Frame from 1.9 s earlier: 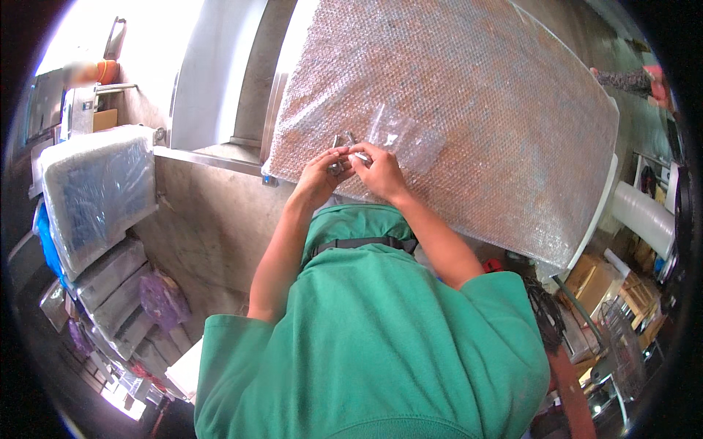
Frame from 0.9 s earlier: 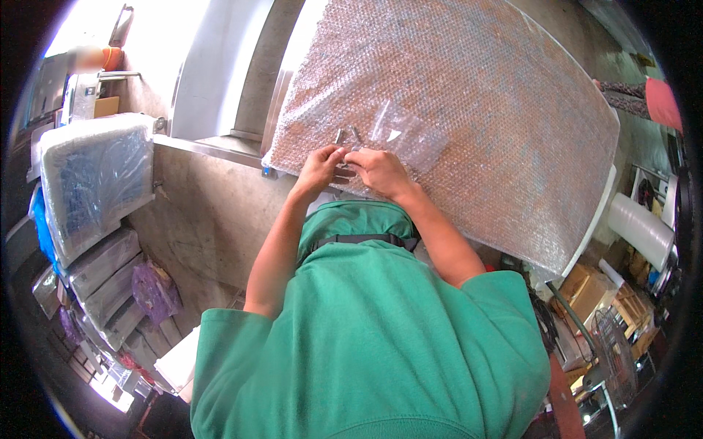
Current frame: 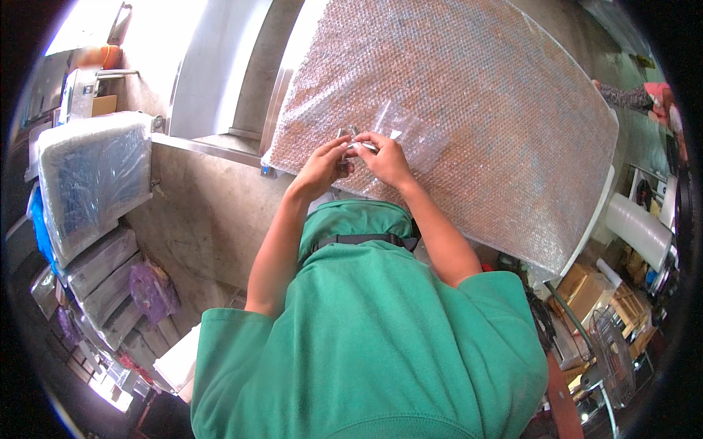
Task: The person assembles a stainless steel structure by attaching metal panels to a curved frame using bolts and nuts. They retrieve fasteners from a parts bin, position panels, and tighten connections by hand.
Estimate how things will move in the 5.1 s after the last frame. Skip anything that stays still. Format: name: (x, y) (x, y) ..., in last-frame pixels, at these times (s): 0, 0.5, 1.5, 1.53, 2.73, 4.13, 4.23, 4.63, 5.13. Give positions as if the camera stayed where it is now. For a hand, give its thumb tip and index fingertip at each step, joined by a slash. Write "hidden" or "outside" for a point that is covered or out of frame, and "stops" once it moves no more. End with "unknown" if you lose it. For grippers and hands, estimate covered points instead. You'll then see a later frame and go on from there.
small clear plastic zip bag: (411, 133) (411, 133) (411, 133) (411, 133) (393, 120) (391, 145) (398, 143) (408, 143) (407, 145)
handful of steel bolts: (344, 166) (351, 173) (335, 155) (335, 151) (347, 140) hidden hidden hidden hidden
left hand: (342, 144)/(351, 140) (348, 157)/(349, 141) (339, 151)/(338, 142) (340, 151)/(339, 141) (352, 147)/(353, 136) (367, 142)/(373, 131) (357, 140)/(361, 130) (375, 175)/(384, 164) (346, 152)/(347, 140)
right hand: (358, 147)/(358, 141) (354, 160)/(350, 156) (370, 156)/(375, 153) (371, 155)/(376, 152) (378, 118)/(390, 126) (393, 141)/(398, 149) (400, 140)/(404, 149) (410, 138)/(415, 148) (411, 145)/(413, 152)

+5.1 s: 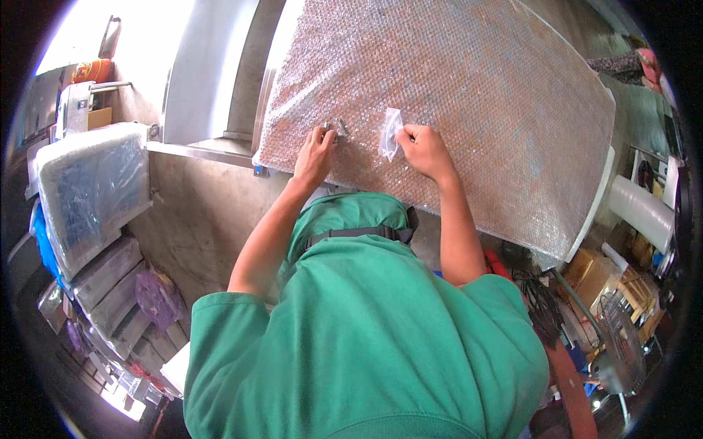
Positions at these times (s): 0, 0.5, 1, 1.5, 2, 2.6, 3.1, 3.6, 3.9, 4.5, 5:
small clear plastic zip bag: (391, 133) (381, 132) (373, 127) (367, 135) (370, 136) (372, 134) (368, 131) (356, 148) (291, 172) (255, 347) (277, 401)
L-shaped steel hex key: hidden (399, 137) (381, 143) (381, 144) (386, 144) (384, 142) (381, 142) (323, 215) (289, 258) (240, 326) (261, 395)
left hand: (335, 145)/(335, 134) (336, 141)/(334, 133) (365, 139)/(363, 132) (336, 133)/(337, 127) (330, 128)/(328, 118) (334, 124)/(334, 111) (359, 133)/(358, 124) (364, 181)/(341, 141) (299, 204)/(281, 181) (257, 361)/(251, 357) (282, 404)/(283, 404)
right hand: (398, 133)/(401, 141) (386, 133)/(392, 138) (372, 141)/(377, 144) (371, 142)/(375, 145) (373, 141)/(379, 143) (372, 139)/(377, 141) (370, 139)/(374, 141) (358, 158)/(363, 161) (304, 183)/(314, 182) (249, 332)/(247, 329) (270, 397)/(269, 394)

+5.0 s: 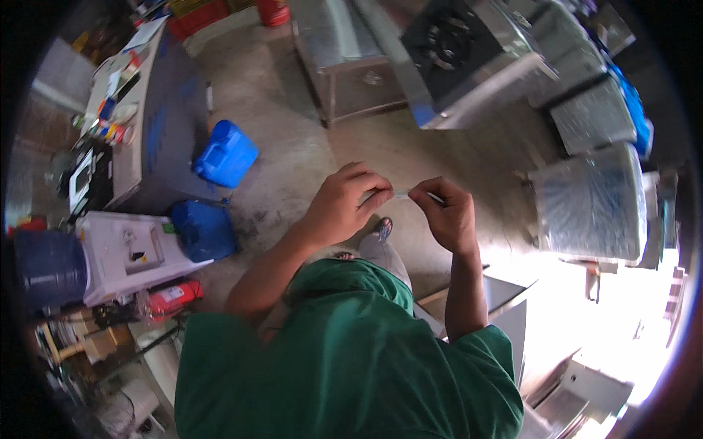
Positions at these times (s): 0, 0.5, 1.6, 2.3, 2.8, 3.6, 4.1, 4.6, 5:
small clear plastic zip bag: (400, 195) (329, 113) (126, 158) (112, 168) (135, 182) (149, 198) (134, 193) (133, 176) hidden
L-shaped steel hex key: (435, 199) (361, 97) (131, 131) hidden hidden hidden hidden hidden hidden
left hand: (388, 196)/(384, 189) (320, 109)/(316, 108) (126, 156)/(127, 160) (107, 178)/(109, 172) (127, 199)/(130, 197) (143, 219)/(145, 215) (138, 216)/(140, 213) (150, 220)/(157, 218) (178, 248)/(179, 233)
right hand: (413, 195)/(416, 193) (341, 107)/(343, 103) (128, 145)/(130, 145) (85, 165)/(86, 174) (76, 156)/(75, 162) (111, 144)/(117, 145) (132, 169)/(133, 171) (138, 163)/(142, 156) (126, 209)/(123, 215)

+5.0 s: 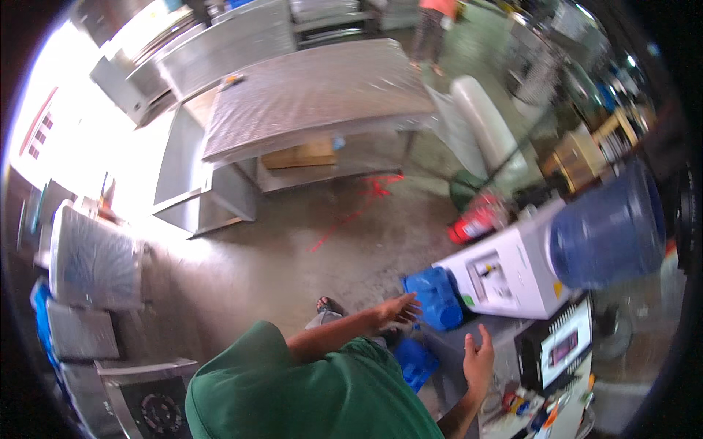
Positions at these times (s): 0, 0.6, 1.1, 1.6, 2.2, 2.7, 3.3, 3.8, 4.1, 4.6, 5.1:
L-shaped steel hex key: hidden (242, 227) (155, 257) (118, 277) (111, 221) (110, 190) (168, 135) (173, 131) (173, 134) (171, 135) (163, 140)
left hand: (413, 293)/(421, 306) (239, 224)/(251, 242) (154, 253)/(166, 254) (119, 273)/(127, 275) (109, 252)/(114, 256) (111, 189)/(114, 194) (168, 132)/(170, 138) (174, 128)/(174, 133) (172, 130)/(173, 135) (169, 131)/(171, 136) (164, 136)/(163, 139)
right hand: (467, 337)/(480, 327) (240, 223)/(238, 220) (173, 193)/(177, 199) (176, 180)/(181, 188) (168, 188)/(181, 194) (166, 181)/(171, 190) (192, 131)/(200, 141) (194, 132)/(202, 137) (190, 138)/(197, 141) (197, 134)/(204, 135) (205, 136)/(210, 137)

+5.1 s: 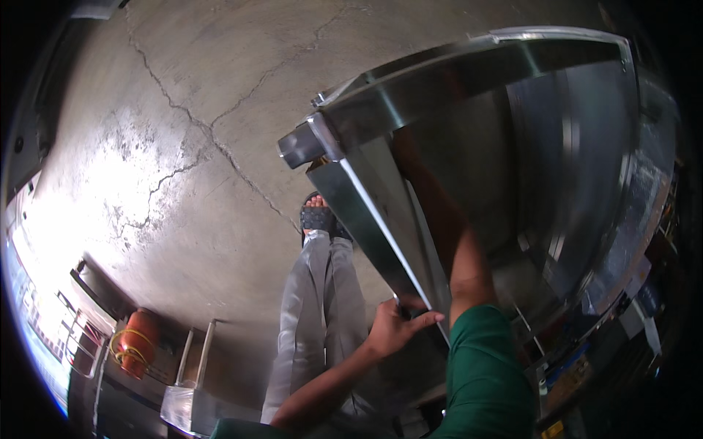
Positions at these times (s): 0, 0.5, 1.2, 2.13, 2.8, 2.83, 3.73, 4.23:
L-shaped steel hex key: (398, 304) (437, 268) (354, 22) hidden (465, 24) (469, 20) (521, 125) (419, 263)
stainless steel shelf panel: (393, 230) (429, 228) (409, 214) (403, 207) (384, 225) (385, 225) (399, 238) (411, 268)
left hand: (438, 313)/(430, 313) (467, 294)/(462, 281) (383, 72)/(344, 61) (449, 35)/(380, 17) (454, 48)/(436, 16) (457, 49)/(440, 17) (494, 179)/(510, 130) (408, 261)/(424, 264)
right hand: (417, 118)/(418, 112) (483, 184)/(475, 160) (484, 297)/(475, 285) (476, 282)/(473, 261) (428, 305)/(430, 289) (427, 306)/(429, 290) (437, 292)/(434, 277) (414, 336)/(399, 320)

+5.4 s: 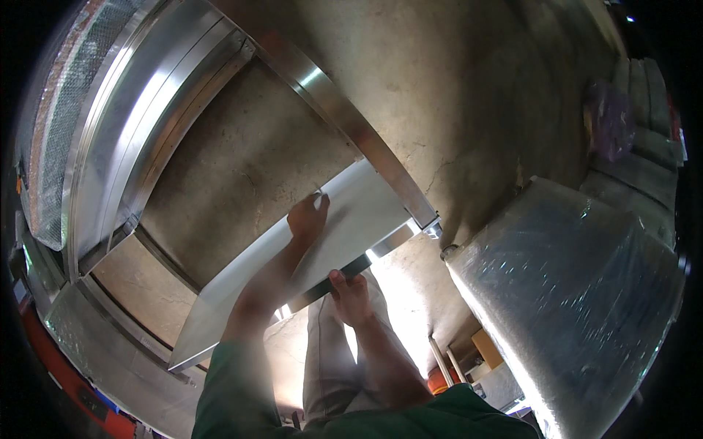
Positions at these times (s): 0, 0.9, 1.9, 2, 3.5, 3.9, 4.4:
L-shaped steel hex key: (319, 195) hidden (239, 345) (237, 348) (228, 359) (221, 360) (223, 370)
stainless steel shelf panel: (308, 258) (235, 309) (221, 336) (219, 340) (223, 357) (220, 347) (224, 328)
left hand: (325, 194)/(315, 194) (224, 344)/(230, 340) (231, 352)/(237, 341) (229, 355)/(234, 343) (219, 361)/(224, 353) (213, 364)/(225, 358) (219, 373)/(226, 368)
right hand: (334, 271)/(328, 274) (380, 236)/(381, 231) (176, 325)/(178, 309) (171, 328)/(174, 313) (198, 376)/(186, 370) (243, 346)/(229, 341) (240, 338)/(227, 335)

